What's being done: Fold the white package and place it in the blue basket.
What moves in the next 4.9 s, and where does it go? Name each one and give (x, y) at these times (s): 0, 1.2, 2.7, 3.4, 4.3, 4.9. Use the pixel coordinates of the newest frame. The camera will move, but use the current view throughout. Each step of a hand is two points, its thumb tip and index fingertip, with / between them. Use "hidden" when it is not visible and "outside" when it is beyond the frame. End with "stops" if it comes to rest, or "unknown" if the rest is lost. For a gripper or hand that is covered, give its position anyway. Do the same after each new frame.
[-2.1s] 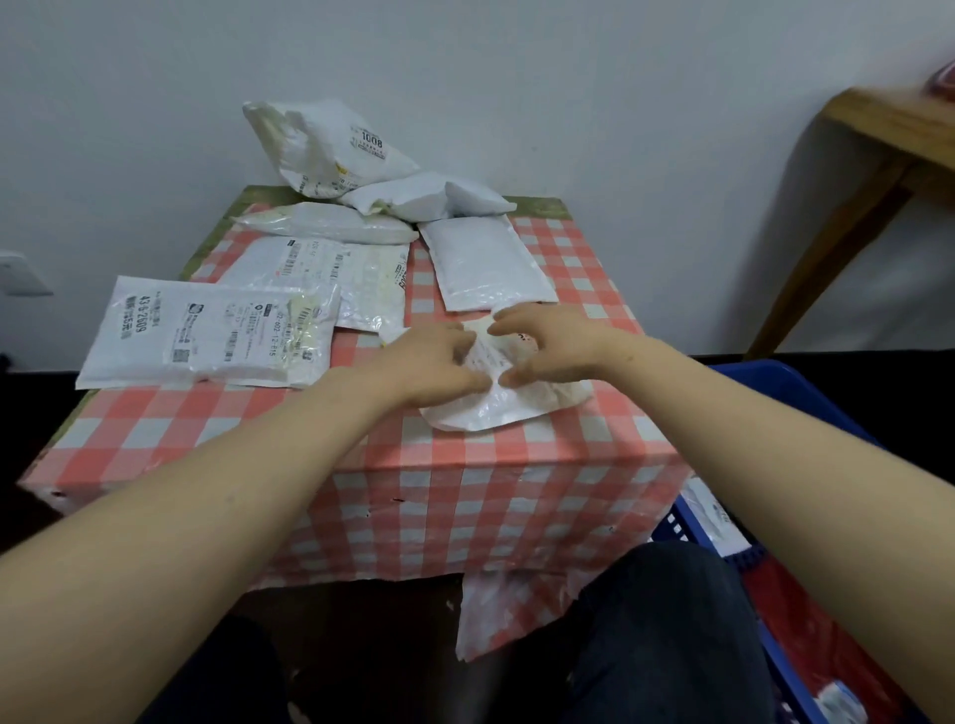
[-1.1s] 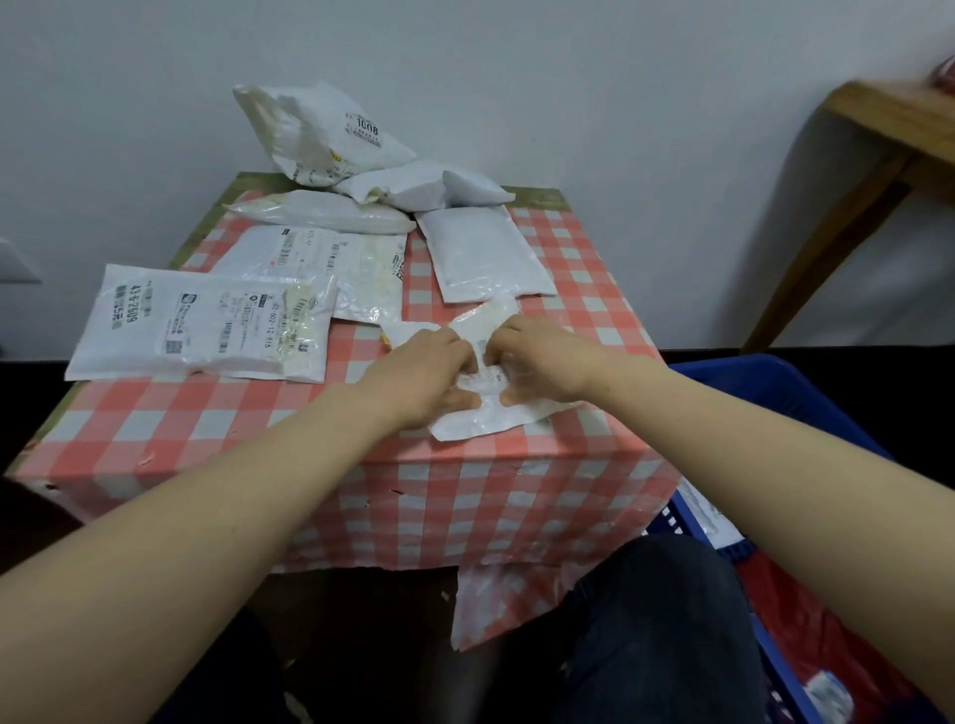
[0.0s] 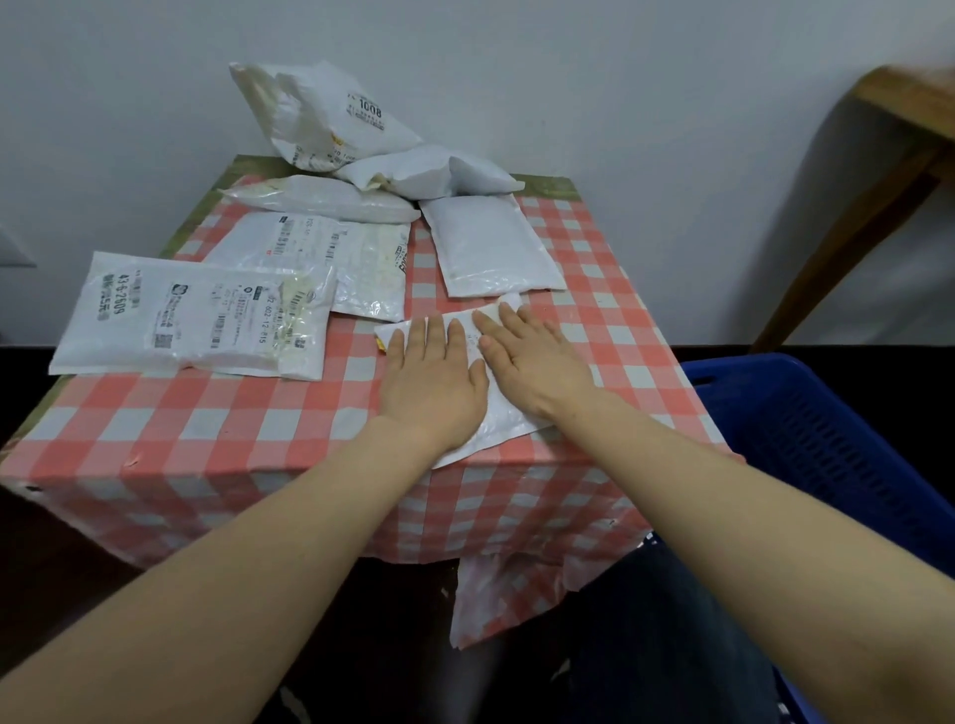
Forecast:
small white mailer package: (483, 376) (469, 382) (486, 375) (475, 379) (482, 376) (555, 341)
left hand: (475, 356)/(451, 313) (437, 346)/(422, 312) (476, 351)/(458, 318) (459, 348)/(454, 320) (459, 347)/(448, 313) (524, 291)/(485, 288)
right hand: (486, 338)/(478, 308) (467, 358)/(468, 322) (498, 325)/(499, 310) (481, 352)/(483, 322) (514, 337)/(525, 318) (612, 324)/(612, 302)

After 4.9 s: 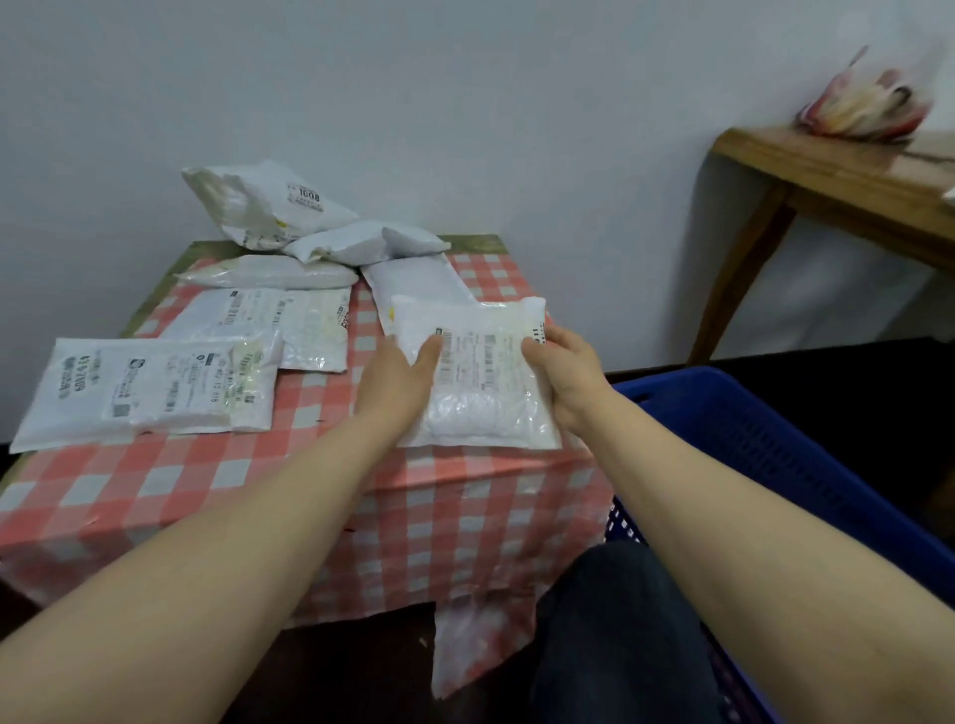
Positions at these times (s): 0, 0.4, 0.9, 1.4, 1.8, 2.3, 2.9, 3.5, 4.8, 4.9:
small white mailer package: (475, 372) (628, 374) (531, 375) (477, 394) (469, 396) stops
left hand: (440, 332)/(411, 334) (557, 322)/(532, 324) (477, 330)/(443, 325) (463, 376)/(463, 351) (461, 378)/(463, 354) (457, 410)/(446, 387) (446, 420)/(450, 400) (462, 375)/(463, 347) stops
right hand: (517, 351)/(519, 334) (620, 359)/(638, 339) (547, 364)/(559, 350) (480, 375)/(490, 355) (478, 378)/(483, 362) (460, 413)/(470, 386) (450, 413)/(462, 394) (476, 373)/(483, 349) stops

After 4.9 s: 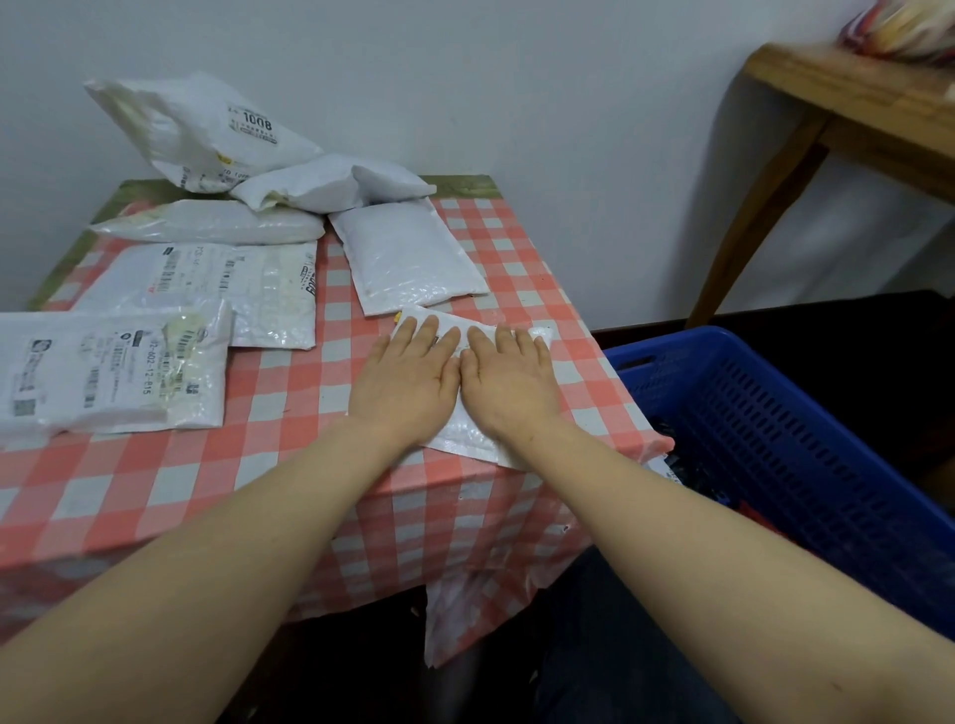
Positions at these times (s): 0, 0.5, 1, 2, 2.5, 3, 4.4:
small white mailer package: (460, 384) (480, 395) (793, 381) hidden hidden (856, 664) hidden
large white mailer package with yellow sticker: (200, 130) (200, 130) (200, 130) (200, 130) (200, 130) (200, 130) (234, 148)
left hand: (453, 352)/(453, 320) (417, 342)/(399, 313) (674, 283)/(665, 294) (772, 487)/(782, 491) unknown
right hand: (471, 351)/(477, 324) (518, 353)/(546, 302) (729, 358)/(714, 358) unknown

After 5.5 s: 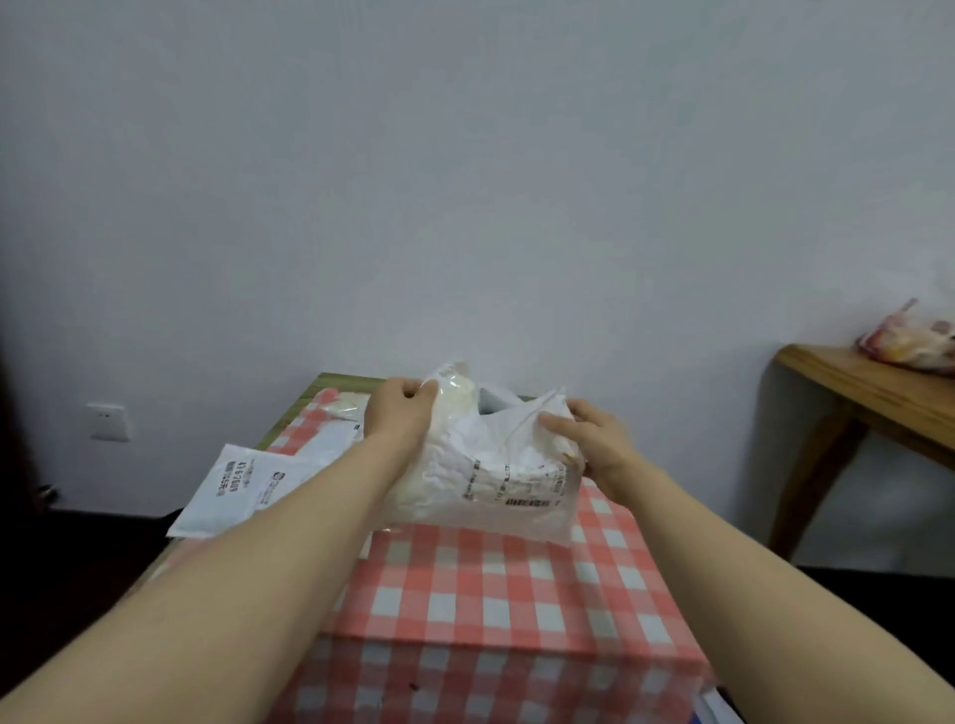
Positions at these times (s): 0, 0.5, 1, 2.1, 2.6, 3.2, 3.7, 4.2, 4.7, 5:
large white mailer package with yellow sticker: (480, 460) (491, 512) (493, 530) (506, 552) (505, 546) (511, 549) (503, 548) (493, 547) (489, 548) (510, 552)
left hand: (431, 384)/(419, 409) (392, 418)/(395, 445) (390, 466)/(374, 458) (484, 537)/(478, 508) (479, 557)/(478, 520) (496, 564)/(483, 543) (498, 564)/(501, 522) (482, 576)/(472, 546) (467, 579)/(458, 561) (507, 561)/(503, 554)
right hand: (540, 418)/(539, 416) (591, 429)/(608, 460) (565, 496)/(576, 501) (524, 532)/(534, 521) (507, 566)/(511, 519) (516, 569)/(524, 534) (509, 565)/(513, 530) (476, 578)/(487, 544) (468, 559)/(469, 534) (523, 571)/(526, 539)

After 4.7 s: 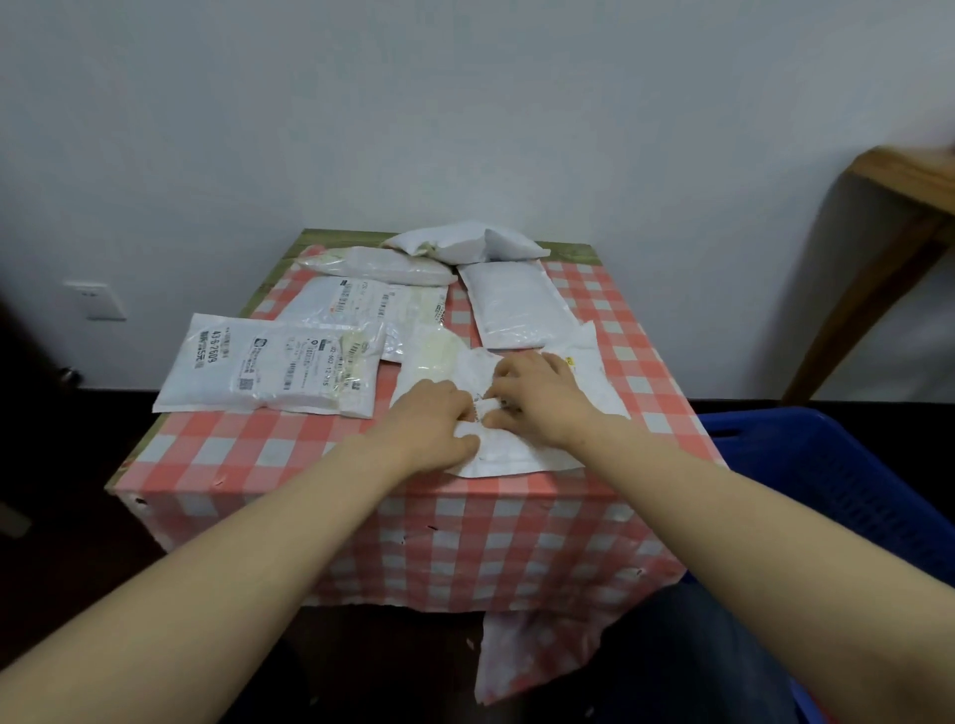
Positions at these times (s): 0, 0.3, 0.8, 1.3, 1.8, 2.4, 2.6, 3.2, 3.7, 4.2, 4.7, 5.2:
large white mailer package with yellow sticker: (500, 403) (519, 407) (518, 404) (506, 399) (504, 398) (506, 403) (506, 404) stops
left hand: (480, 434)/(470, 417) (522, 415)/(517, 408) (535, 429)/(534, 397) (493, 427)/(465, 428) (486, 399)/(463, 421) (515, 390)/(502, 347) (514, 392)/(500, 351) (514, 392)/(500, 354) (504, 374)/(489, 351) (501, 376)/(484, 356) (508, 405)/(500, 365) (505, 406)/(498, 363)
right hand: (480, 415)/(480, 390) (540, 423)/(543, 391) (543, 436)/(543, 400) (503, 438)/(496, 396) (502, 419)/(495, 401) (522, 378)/(525, 346) (526, 380)/(524, 351) (527, 382)/(525, 353) (511, 367)/(521, 354) (513, 366)/(523, 355) (538, 400)/(529, 372) (540, 402)/(530, 374)

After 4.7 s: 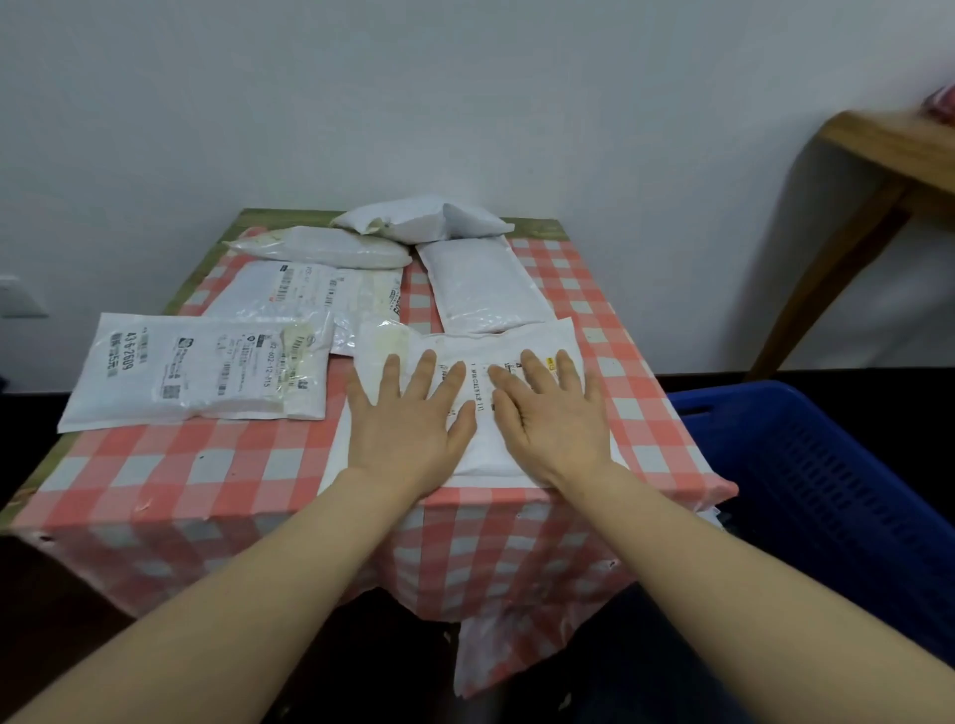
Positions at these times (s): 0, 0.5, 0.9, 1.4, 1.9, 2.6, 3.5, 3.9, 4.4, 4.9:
left hand: (469, 401)/(459, 356) (466, 402)/(457, 354) (444, 367)/(422, 330) (446, 366)/(424, 349) (443, 370)/(420, 343) (493, 368)/(491, 339) (405, 388)/(395, 349) (403, 385)/(396, 337) (498, 407)/(494, 360) (494, 395)/(477, 349)
right hand: (501, 395)/(492, 362) (502, 397)/(494, 364) (472, 357)/(478, 332) (468, 358)/(481, 344) (481, 364)/(481, 334) (510, 357)/(532, 356) (432, 380)/(436, 348) (450, 370)/(447, 335) (524, 392)/(525, 356) (512, 384)/(519, 366)

